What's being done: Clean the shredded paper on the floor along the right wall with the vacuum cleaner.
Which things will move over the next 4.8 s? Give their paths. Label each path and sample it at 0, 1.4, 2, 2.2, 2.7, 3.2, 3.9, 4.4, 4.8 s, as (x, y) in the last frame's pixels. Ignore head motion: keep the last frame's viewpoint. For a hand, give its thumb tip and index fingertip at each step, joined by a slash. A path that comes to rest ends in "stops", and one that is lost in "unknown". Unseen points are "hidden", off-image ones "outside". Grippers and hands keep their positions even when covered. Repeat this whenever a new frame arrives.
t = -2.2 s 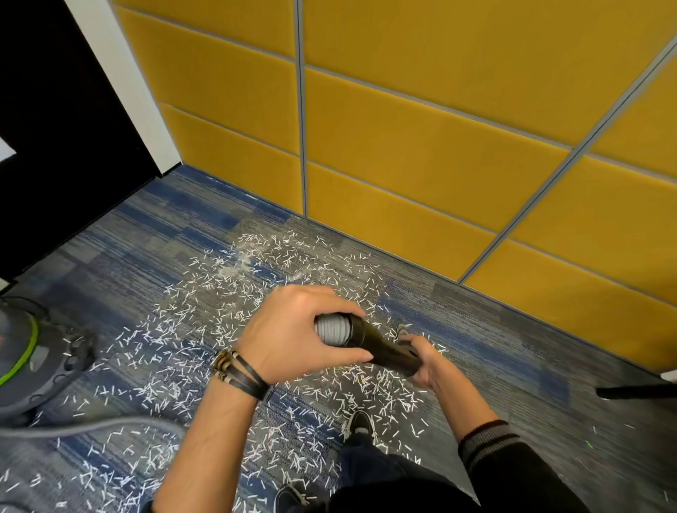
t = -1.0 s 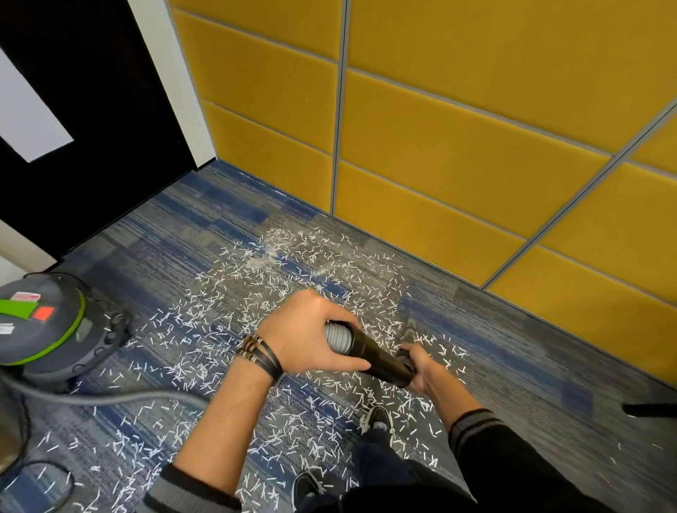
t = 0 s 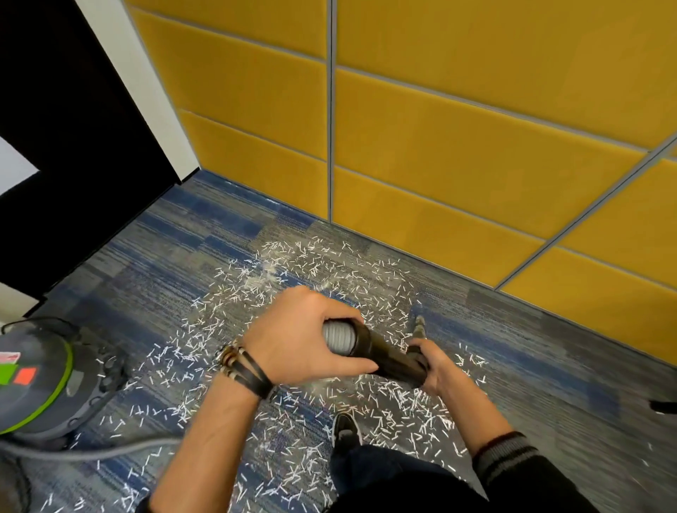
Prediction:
black vacuum wand with grey hose: (391, 360) (358, 357) (369, 353) (381, 351) (351, 371) (339, 385) (351, 396) (386, 360) (344, 340)
left hand: (379, 362)/(366, 334) (329, 356)/(326, 333) (353, 350)/(347, 323) (366, 352)/(359, 324) (328, 375)/(323, 345) (310, 394)/(308, 364) (315, 401)/(313, 372) (363, 371)/(357, 339) (324, 335)/(317, 313)
right hand: (405, 346)/(405, 352) (383, 337)/(381, 345) (390, 331)/(386, 342) (399, 332)/(396, 345) (378, 348)/(373, 358) (363, 356)/(357, 368) (375, 371)/(369, 381) (410, 340)/(409, 347) (362, 323)/(361, 332)

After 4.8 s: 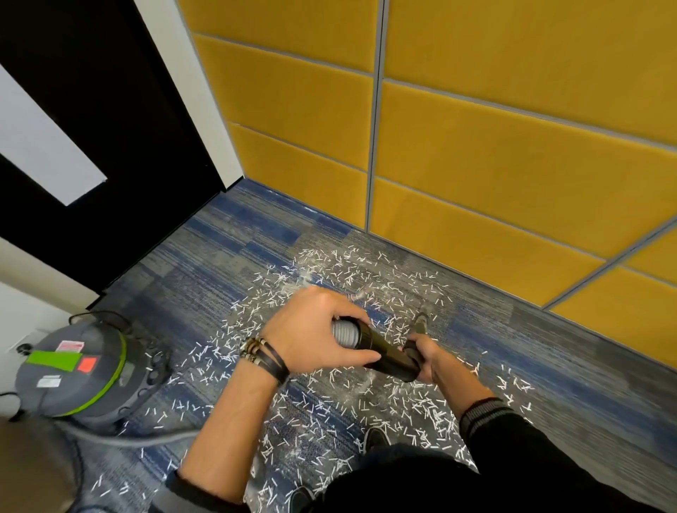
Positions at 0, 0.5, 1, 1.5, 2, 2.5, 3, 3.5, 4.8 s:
black vacuum wand with grey hose: (391, 355) (409, 342) (426, 327) (417, 313) (383, 278) (368, 248) (319, 232) (333, 244) (366, 256)
left hand: (381, 352)/(372, 328) (395, 327)/(385, 306) (420, 304)/(410, 285) (410, 286)/(401, 272) (363, 243)/(358, 233) (334, 227)/(339, 202) (277, 204)/(282, 169) (293, 209)/(297, 181) (333, 209)/(334, 179)
right hand: (406, 337)/(405, 347) (427, 329)/(428, 336) (432, 320)/(435, 328) (426, 306)/(430, 315) (404, 282)/(404, 290) (393, 249)/(392, 261) (348, 240)/(346, 250) (360, 255)/(357, 263) (385, 274)/(383, 280)

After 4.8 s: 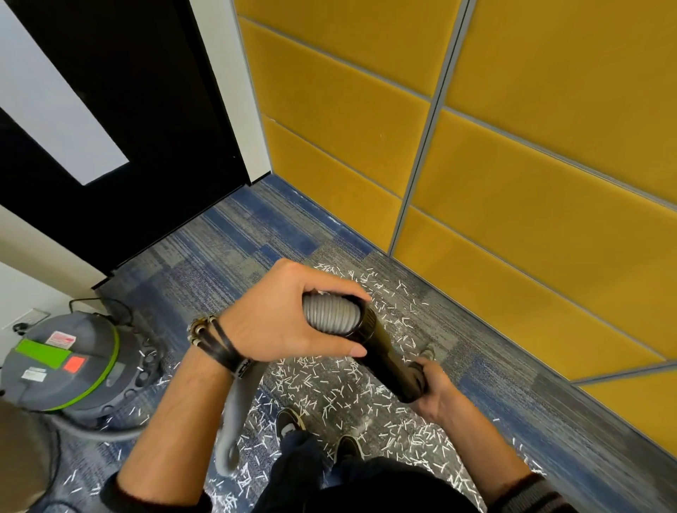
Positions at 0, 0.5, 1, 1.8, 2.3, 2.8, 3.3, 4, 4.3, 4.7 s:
black vacuum wand with grey hose: (388, 364) (366, 328) (327, 325) (286, 306) (291, 324) (278, 345) (299, 418) (264, 478) (206, 472) (212, 467)
left hand: (357, 346)/(366, 295) (339, 319)/(343, 282) (280, 310)/(291, 278) (225, 291)/(242, 260) (220, 311)/(237, 281) (198, 334)/(215, 300) (211, 456)/(235, 404) outside/(186, 493) outside/(100, 483) outside/(86, 478)
right hand: (406, 362)/(403, 369) (388, 318)/(387, 328) (362, 318)/(359, 329) (326, 302)/(318, 310) (330, 318)/(322, 328) (323, 332)/(316, 343) (340, 382)/(335, 394) (314, 417)/(303, 432) (270, 414)/(266, 428) (280, 413)/(277, 427)

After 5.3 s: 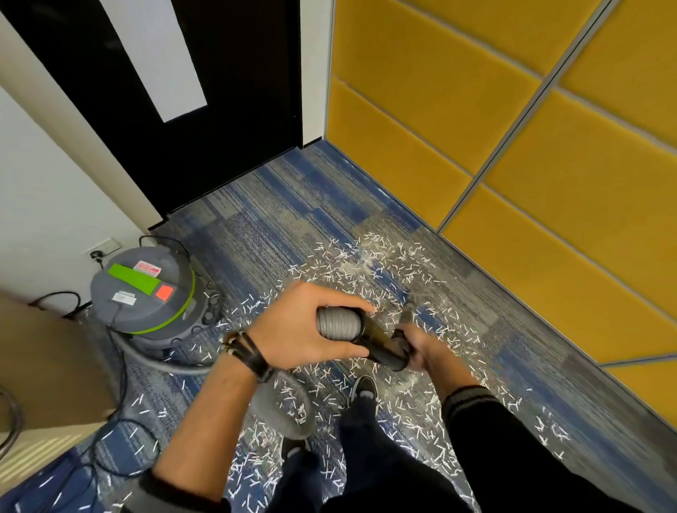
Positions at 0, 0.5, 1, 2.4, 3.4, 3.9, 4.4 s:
black vacuum wand with grey hose: (383, 345) (395, 350) (411, 354) (412, 323) (431, 324) (431, 311) (460, 317)
left hand: (364, 349)/(373, 306) (367, 362)/(373, 317) (392, 359)/(402, 315) (400, 312)/(410, 274) (422, 311)/(430, 274) (435, 293)/(439, 257) (462, 305)/(468, 269)
right hand: (393, 329)/(395, 340) (409, 330)/(410, 343) (421, 338)/(419, 349) (419, 305)/(413, 323) (441, 317)/(439, 324) (432, 304)/(425, 316) (459, 310)/(455, 320)

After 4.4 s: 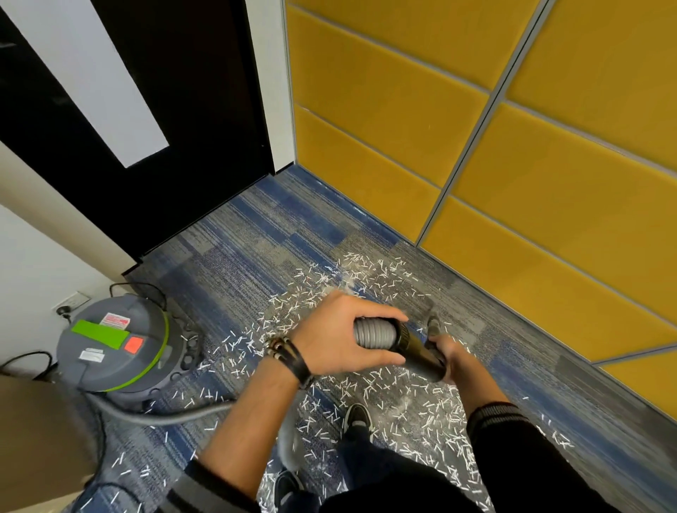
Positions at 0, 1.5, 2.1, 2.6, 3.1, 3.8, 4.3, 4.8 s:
black vacuum wand with grey hose: (420, 354) (423, 326) (431, 299) (422, 296) (455, 302) (425, 278) (377, 285) (380, 293)
left hand: (402, 358)/(407, 316) (404, 320)/(408, 283) (425, 283)/(423, 248) (418, 273)/(417, 239) (445, 287)/(445, 255) (424, 274)/(417, 242) (378, 273)/(372, 245) (374, 284)/(369, 256)
right hand: (428, 338)/(425, 349) (436, 316)/(434, 326) (433, 290)/(430, 298) (418, 290)/(417, 297) (459, 296)/(457, 306) (423, 268)/(422, 277) (374, 277)/(373, 284) (375, 283)/(371, 296)

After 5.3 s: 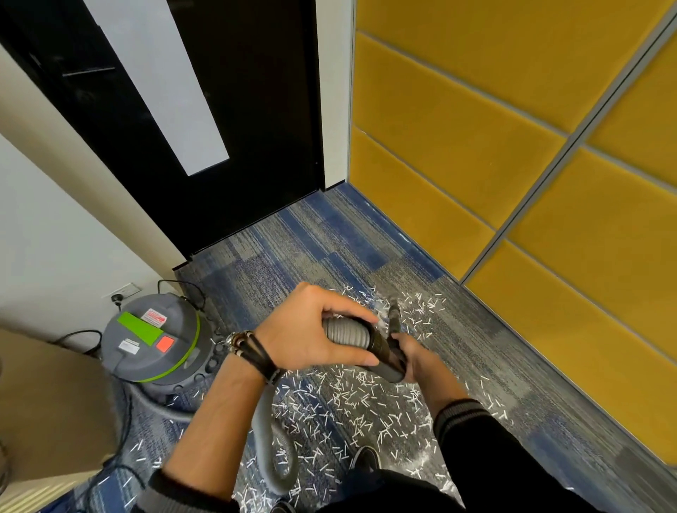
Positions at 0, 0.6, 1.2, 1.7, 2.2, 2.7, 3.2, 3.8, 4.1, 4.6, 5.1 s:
black vacuum wand with grey hose: (388, 354) (408, 355) (399, 342) (363, 351) (313, 366) (289, 327) (309, 303) (317, 304) (328, 305) (368, 302) (373, 297)
left hand: (372, 355)/(377, 316) (401, 364)/(406, 315) (404, 349)/(403, 310) (337, 345)/(341, 312) (252, 359)/(265, 325) (235, 324)/(245, 286) (261, 284)/(269, 255) (271, 283)/(282, 252) (279, 279)/(288, 250) (327, 283)/(337, 252) (321, 275)/(335, 238)
right hand: (391, 335)/(380, 349) (402, 338)/(394, 349) (388, 326)/(383, 335) (381, 331)/(378, 344) (353, 349)/(344, 361) (322, 314)/(315, 323) (333, 297)/(326, 306) (347, 300)/(338, 309) (365, 306)/(353, 316) (387, 302)/(383, 312) (387, 301)/(384, 309)

